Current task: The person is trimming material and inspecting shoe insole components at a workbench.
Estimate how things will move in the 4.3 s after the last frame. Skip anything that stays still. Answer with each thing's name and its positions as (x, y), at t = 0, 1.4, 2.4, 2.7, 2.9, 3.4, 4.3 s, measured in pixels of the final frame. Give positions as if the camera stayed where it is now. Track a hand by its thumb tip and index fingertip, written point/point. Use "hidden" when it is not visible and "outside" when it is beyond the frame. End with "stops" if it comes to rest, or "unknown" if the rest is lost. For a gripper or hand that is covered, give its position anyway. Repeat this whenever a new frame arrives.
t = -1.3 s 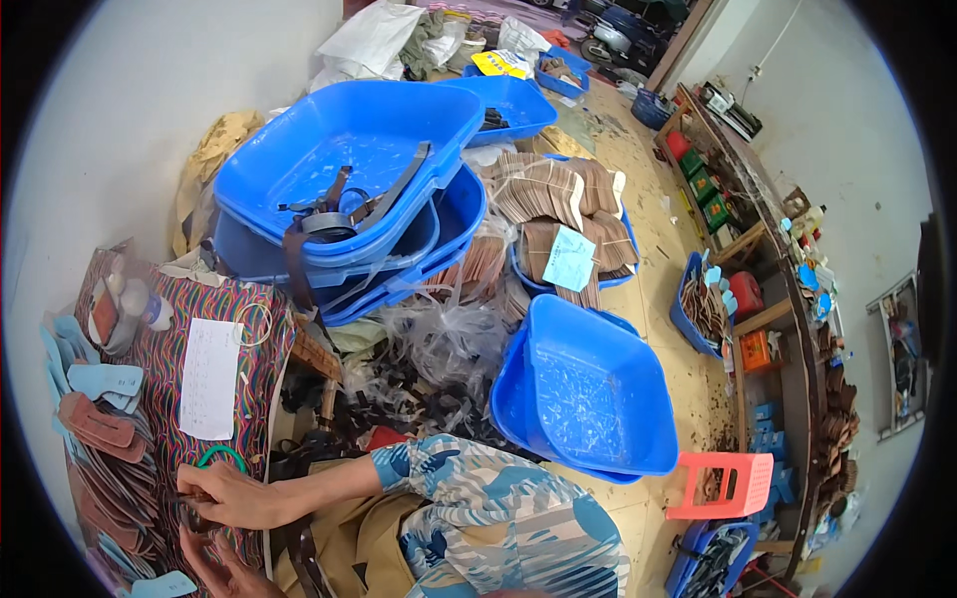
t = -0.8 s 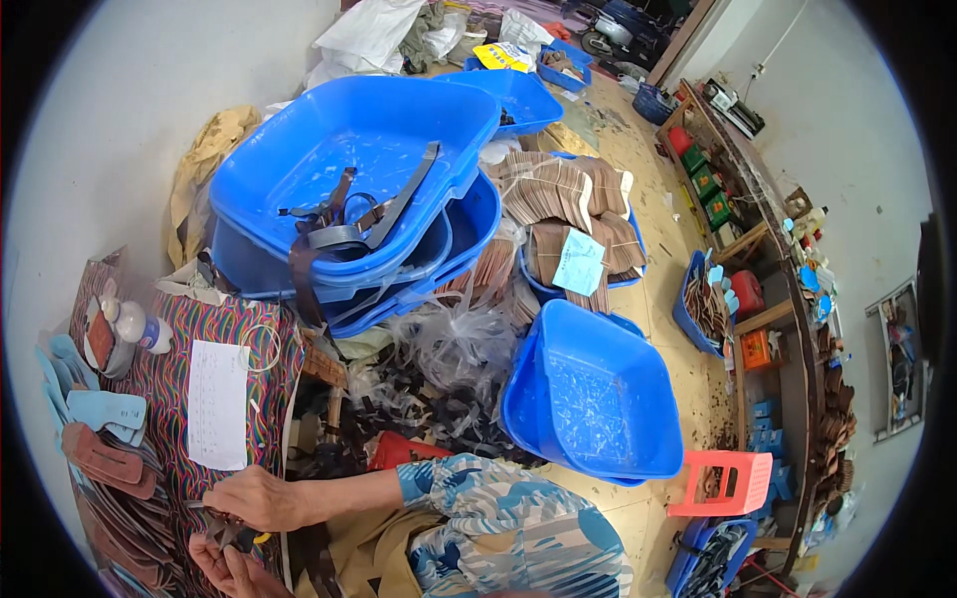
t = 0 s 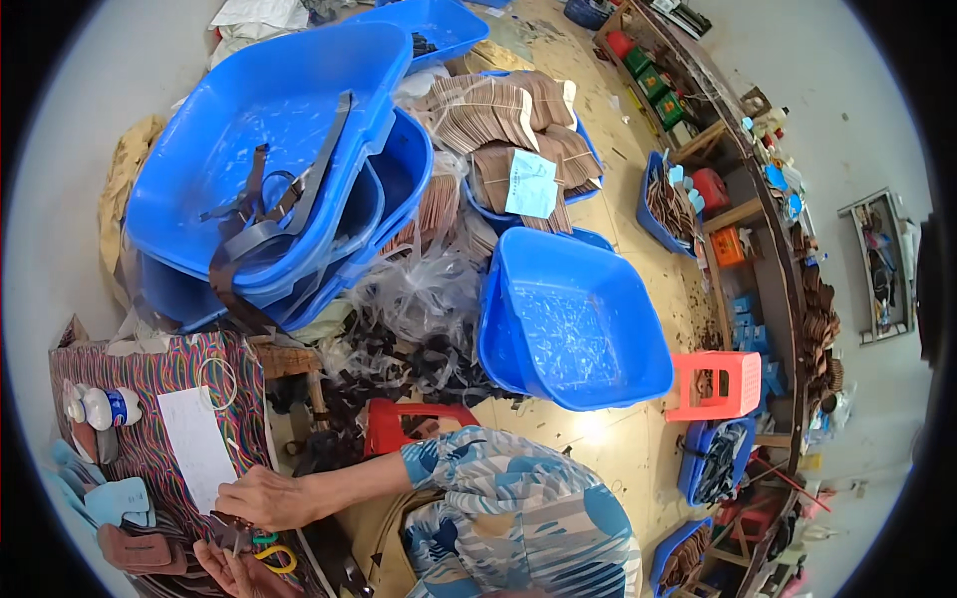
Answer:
dark brown edging strip: (232, 538) hidden outside outside outside outside outside
small thread snips: (224, 519) hidden outside outside outside (173, 564) outside
left hand: (236, 561)/(215, 543) outside/(257, 591) outside (336, 590)/(353, 597) (332, 578)/(347, 594) (318, 590)/(299, 584) outside
right hand: (245, 517)/(232, 506) (290, 566)/(280, 557) outside outside outside (180, 594)/(178, 586) outside

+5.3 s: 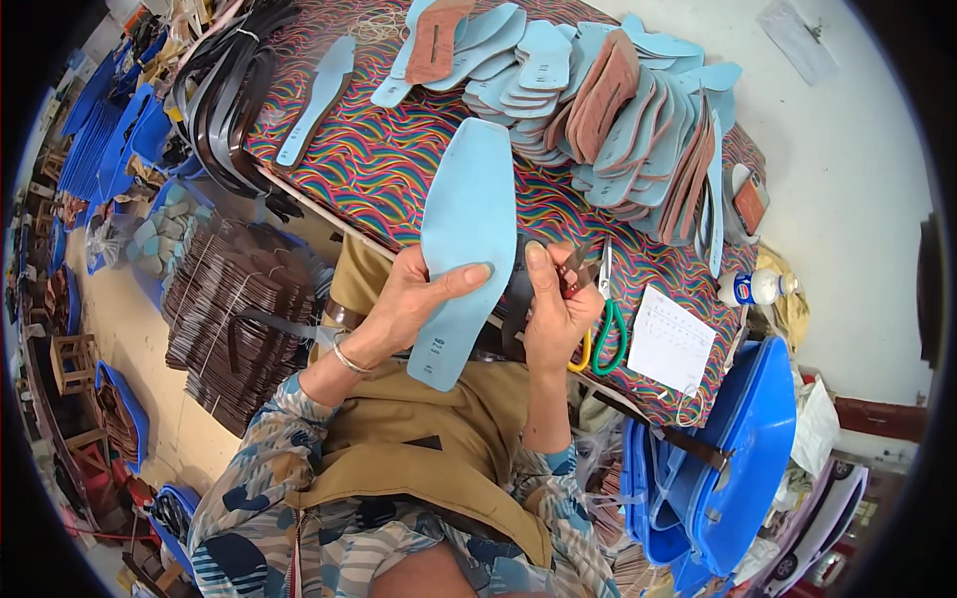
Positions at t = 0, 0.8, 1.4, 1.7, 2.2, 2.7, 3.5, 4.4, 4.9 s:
light blue insole: (465, 251) (480, 246) (461, 223) (451, 198) (496, 238) (458, 197) (412, 223) (465, 322) (475, 328)
dark brown edging strip: (519, 292) (524, 275) (503, 246) (495, 226) (535, 282) (505, 236) (477, 245) (532, 328) (492, 257)
small thread snips: (579, 269) (575, 258) (518, 333) (539, 312) (576, 275) (575, 278) (537, 343) (628, 337) (559, 360)
left hand: (480, 270)/(488, 259) (490, 264)/(497, 261) (487, 216)/(503, 208) (480, 226)/(506, 234) (530, 316)/(527, 308) (511, 276)/(517, 269) (462, 225)/(482, 232) (454, 345)/(468, 323) (504, 298)/(520, 292)
right hand: (534, 251)/(534, 258) (525, 252)/(528, 255) (491, 312)/(493, 299) (489, 310)/(491, 308) (538, 263)/(539, 245) (526, 269)/(527, 251) (508, 320)/(507, 320) (581, 336)/(586, 330) (509, 337)/(517, 331)

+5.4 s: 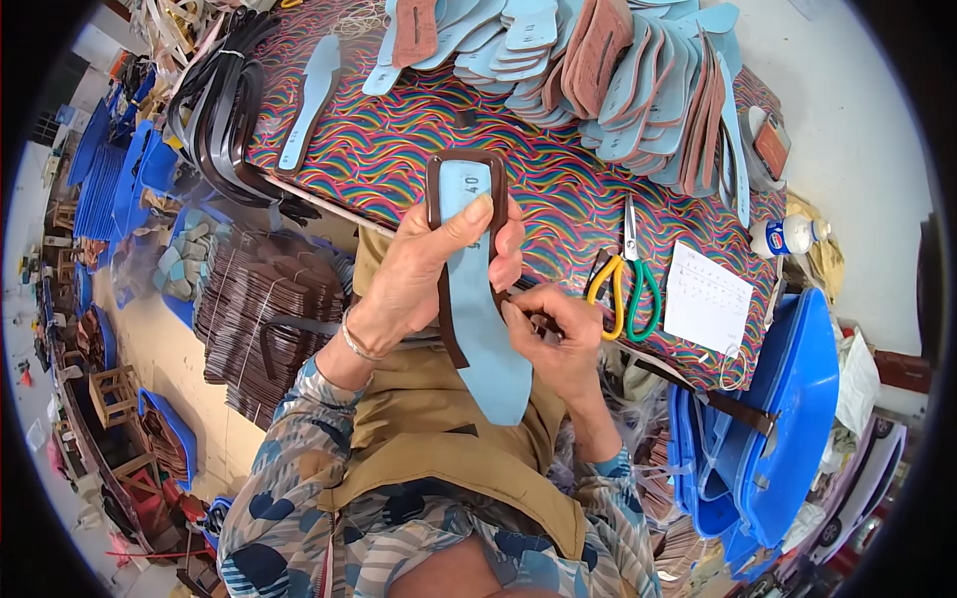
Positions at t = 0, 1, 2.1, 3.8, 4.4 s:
light blue insole: (477, 287) (386, 251) (388, 272) (477, 294) (474, 285)
dark brown edging strip: (468, 155) (321, 135) (300, 161) (497, 203) (511, 168)
small thread snips: (544, 324) (562, 253) (475, 269) (556, 221) (555, 203)
left hand: (483, 207)/(520, 214) (372, 194)/(385, 188) (381, 233)/(390, 222) (498, 324)/(497, 303) (492, 318)/(496, 289)
right hand: (509, 305)/(514, 309) (534, 253)/(538, 229) (480, 268)/(476, 260) (515, 210)/(541, 240) (550, 196)/(515, 193)

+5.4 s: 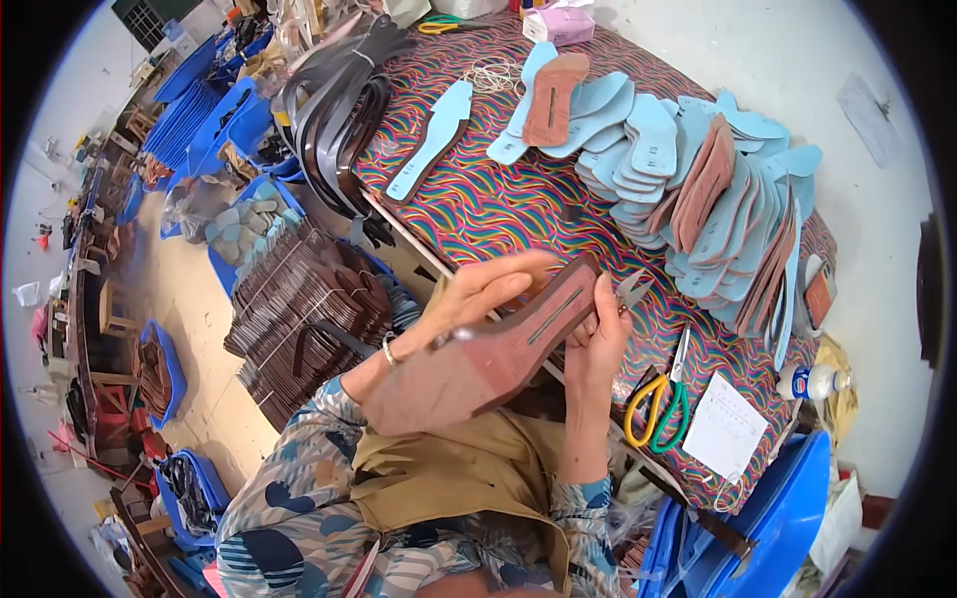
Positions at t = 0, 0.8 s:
light blue insole: (486, 351) (447, 134)
dark brown edging strip: (583, 265) (444, 160)
small thread snips: (625, 295) (603, 298)
left hand: (528, 281)/(546, 281) (421, 141)/(416, 125)
right hand: (605, 279)/(596, 298) (594, 308)/(616, 301)

